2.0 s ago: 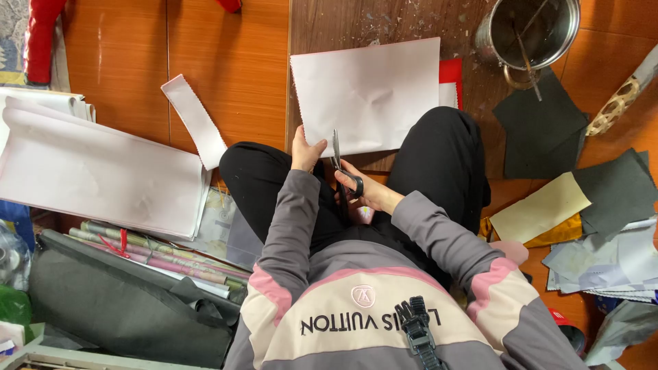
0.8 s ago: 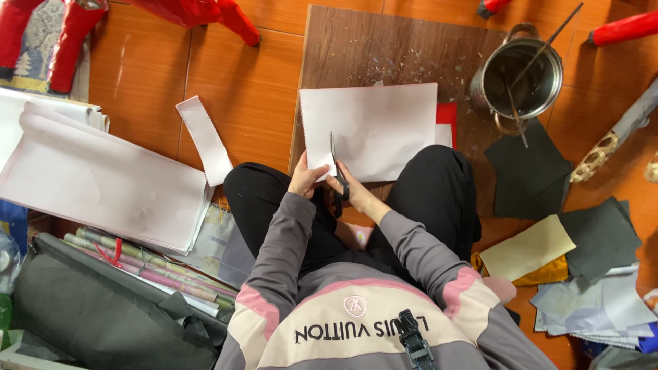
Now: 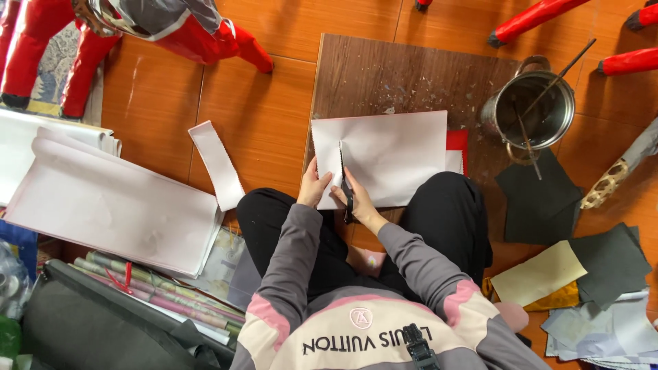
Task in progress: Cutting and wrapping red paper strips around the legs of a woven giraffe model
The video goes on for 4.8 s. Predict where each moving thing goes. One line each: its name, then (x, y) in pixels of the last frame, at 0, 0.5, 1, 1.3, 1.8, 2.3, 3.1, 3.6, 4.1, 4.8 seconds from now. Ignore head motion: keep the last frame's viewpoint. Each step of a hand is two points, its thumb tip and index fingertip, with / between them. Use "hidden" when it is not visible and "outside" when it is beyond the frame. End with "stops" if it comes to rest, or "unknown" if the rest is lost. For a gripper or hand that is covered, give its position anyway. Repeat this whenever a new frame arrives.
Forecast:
black-handled pinking shears: (345, 185) (336, 164) (330, 154) (326, 153) (354, 221) (373, 227) (356, 253) (357, 246) (354, 238) (345, 234)
white-backed red paper sheet: (382, 159) (384, 160) (385, 159) (392, 158) (392, 158) (392, 158) (365, 165) (369, 159) (367, 156) (361, 161)
zigzag-edged paper strip: hidden hidden (319, 162) (312, 161) (211, 173) (212, 179) stops
left hand: (332, 171)/(317, 151) (327, 174)/(316, 153) (320, 181)/(308, 158) (319, 173)/(301, 152) (210, 197)/(191, 176) (348, 200)/(341, 194) (337, 209)/(313, 180) (332, 177)/(323, 179) (330, 181)/(321, 170) (330, 198)/(312, 176)
right hand: (324, 185)/(339, 162) (319, 173)/(337, 146) (316, 161)/(334, 138) (313, 162)/(328, 138) (347, 230)/(354, 203) (366, 234)/(374, 211) (348, 256)/(355, 237) (346, 250)/(357, 231) (345, 245)/(356, 227) (336, 236)/(345, 221)

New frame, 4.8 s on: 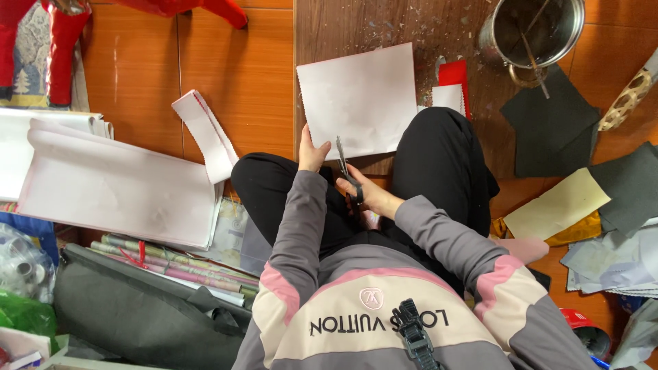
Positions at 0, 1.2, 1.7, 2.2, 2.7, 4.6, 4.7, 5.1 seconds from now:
black-handled pinking shears: (347, 175) (336, 162) (338, 143) (338, 127) (337, 125) hidden (361, 154) (360, 177)
white-backed red paper sheet: (358, 102) (362, 117) (364, 116) (365, 112) (369, 114) (373, 112) (372, 118) (376, 110)
zigzag-edged paper strip: hidden hidden hidden hidden (327, 126) (217, 148) stops
left hand: (328, 144)/(307, 123) (333, 140)/(312, 118) (331, 140)/(313, 119) (334, 139)/(314, 118) (328, 142)/(314, 116) (351, 151)/(339, 150) (352, 142)/(334, 145) (358, 153)/(343, 128)
right hand: (336, 176)/(346, 163) (316, 162)/(332, 149) (328, 144)/(337, 131) (327, 130)/(338, 114) (319, 137)/(335, 109) unknown

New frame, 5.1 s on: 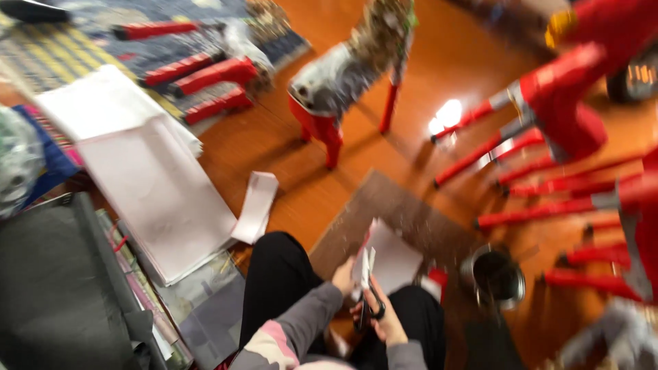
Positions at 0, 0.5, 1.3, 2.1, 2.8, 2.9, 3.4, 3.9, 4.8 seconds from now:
black-handled pinking shears: (366, 290) (353, 293) (354, 287) (355, 279) (360, 262) (360, 261) (359, 260) (355, 261) (367, 259)
white-backed red paper sheet: (389, 259) (366, 237) (368, 238) (363, 248) (367, 258) (365, 259) (372, 269) (373, 269) (364, 267)
zigzag-edged paper strip: hidden hidden hidden hidden hidden hidden (342, 261) (338, 259) (278, 212)
left hand: (360, 281)/(360, 256) (350, 257)/(335, 227) (348, 259)/(333, 231) (348, 251)/(336, 228) (347, 258)/(338, 233) (346, 258)/(337, 233) (347, 263)/(339, 238) (346, 268)/(334, 241) (280, 226)/(265, 201)
right hand: (366, 291)/(371, 275) (343, 292)/(350, 283) (341, 287)/(353, 276) (347, 275)/(354, 267) (358, 259)/(360, 258) (353, 254)/(359, 252) (355, 258)/(362, 256) (342, 251)/(355, 246) (361, 256)/(370, 245)

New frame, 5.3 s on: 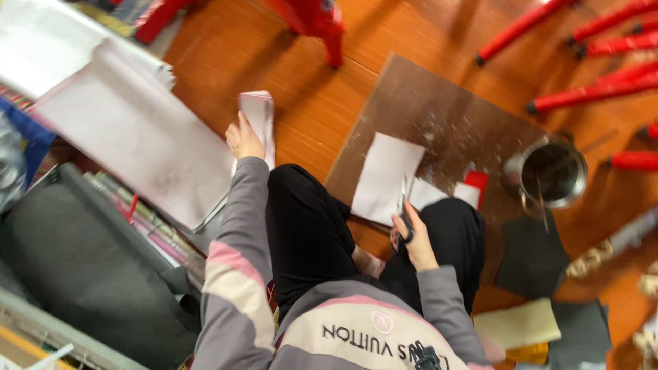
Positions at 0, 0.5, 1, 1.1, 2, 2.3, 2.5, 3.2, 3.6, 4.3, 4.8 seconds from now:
black-handled pinking shears: (402, 214) (391, 219) (399, 217) (397, 224) (377, 215) (379, 205) (380, 204) (376, 199) (386, 184) (387, 181) (386, 175)
white-backed red paper sheet: (387, 179) (383, 181) (382, 158) (374, 138) (372, 153) (375, 158) (374, 162) (373, 170) (378, 176) (379, 199) (379, 199)
zigzag-edged paper strip: (258, 125) (247, 134) stops
zigzag-edged paper strip: hidden hidden hidden hidden hidden hidden hidden hidden hidden (366, 179) (348, 158)
left hand: (245, 132)/(238, 110) (362, 190)/(351, 184) (363, 185)/(355, 157) (360, 168)/(339, 139) (366, 183)/(343, 158) (367, 188)/(348, 163) (369, 192)/(349, 170) (362, 179)/(348, 155) (367, 184)/(354, 157) (368, 186)/(357, 160) (351, 167)/(336, 140)
right hand: (392, 216)/(404, 202) (377, 215)/(391, 204) (386, 219)/(397, 199) (381, 232)/(393, 203) (361, 217)/(374, 197) (365, 206)/(373, 190) (364, 201)/(375, 187) (364, 191)/(377, 180) (369, 180)/(384, 172) (373, 175)/(387, 165) (378, 175)/(392, 161)

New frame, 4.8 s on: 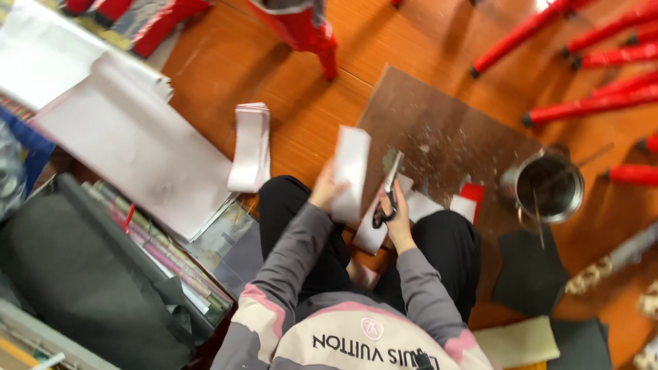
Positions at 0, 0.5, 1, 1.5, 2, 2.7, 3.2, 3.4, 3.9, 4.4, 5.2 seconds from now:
black-handled pinking shears: (388, 191) (412, 204) (520, 328) outside outside outside stops
zigzag-edged paper strip: (350, 173) (245, 148) stops
left hand: (353, 182)/(338, 154) (282, 169)/(274, 149) (359, 256)/(355, 252) (387, 300)/(398, 292) (331, 242)/(342, 236) (288, 215)/(293, 214) (286, 215)/(292, 208) (281, 210)/(286, 203) (351, 212)/(357, 204) (380, 235)/(387, 233) (371, 190)/(374, 180)
right hand: (379, 191)/(394, 177) (405, 208)/(422, 195) (532, 344)/(545, 338) outside outside (462, 289)/(477, 279) (486, 294)/(490, 294) (486, 305)/(493, 304) (474, 362)/(498, 368) outside outside

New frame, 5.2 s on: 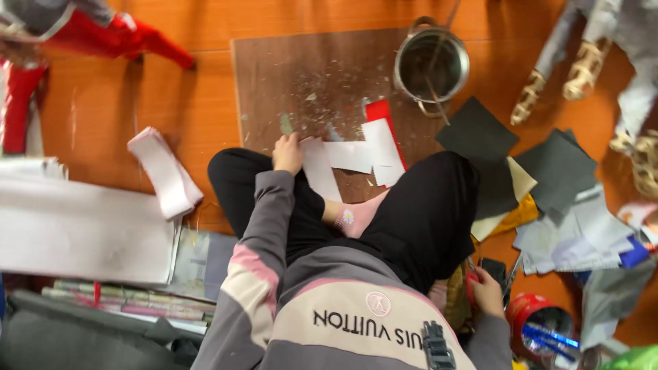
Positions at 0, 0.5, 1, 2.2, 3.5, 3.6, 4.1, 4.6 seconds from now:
red-handled scissors: (473, 275) (470, 215) (355, 132) (346, 219) (308, 217) (330, 230) (344, 204) (360, 158)
white-backed red paper sheet: (319, 170) (320, 169) (301, 187) (259, 176) (267, 179) (268, 186) (263, 186) (282, 193)
left hand: (300, 147)/(298, 136) (311, 155)/(312, 146) (308, 168)/(308, 156) (268, 161)/(276, 128) (273, 147)/(292, 143) (285, 151)/(286, 145) (287, 159)/(289, 157) (299, 171)/(303, 166)
right hand: (469, 278)/(474, 266) (446, 227)/(454, 205) (328, 159)/(344, 127) (349, 254)/(327, 239) (310, 228)/(294, 215) (315, 237)/(307, 219) (348, 239)/(322, 216) (346, 165)/(353, 168)

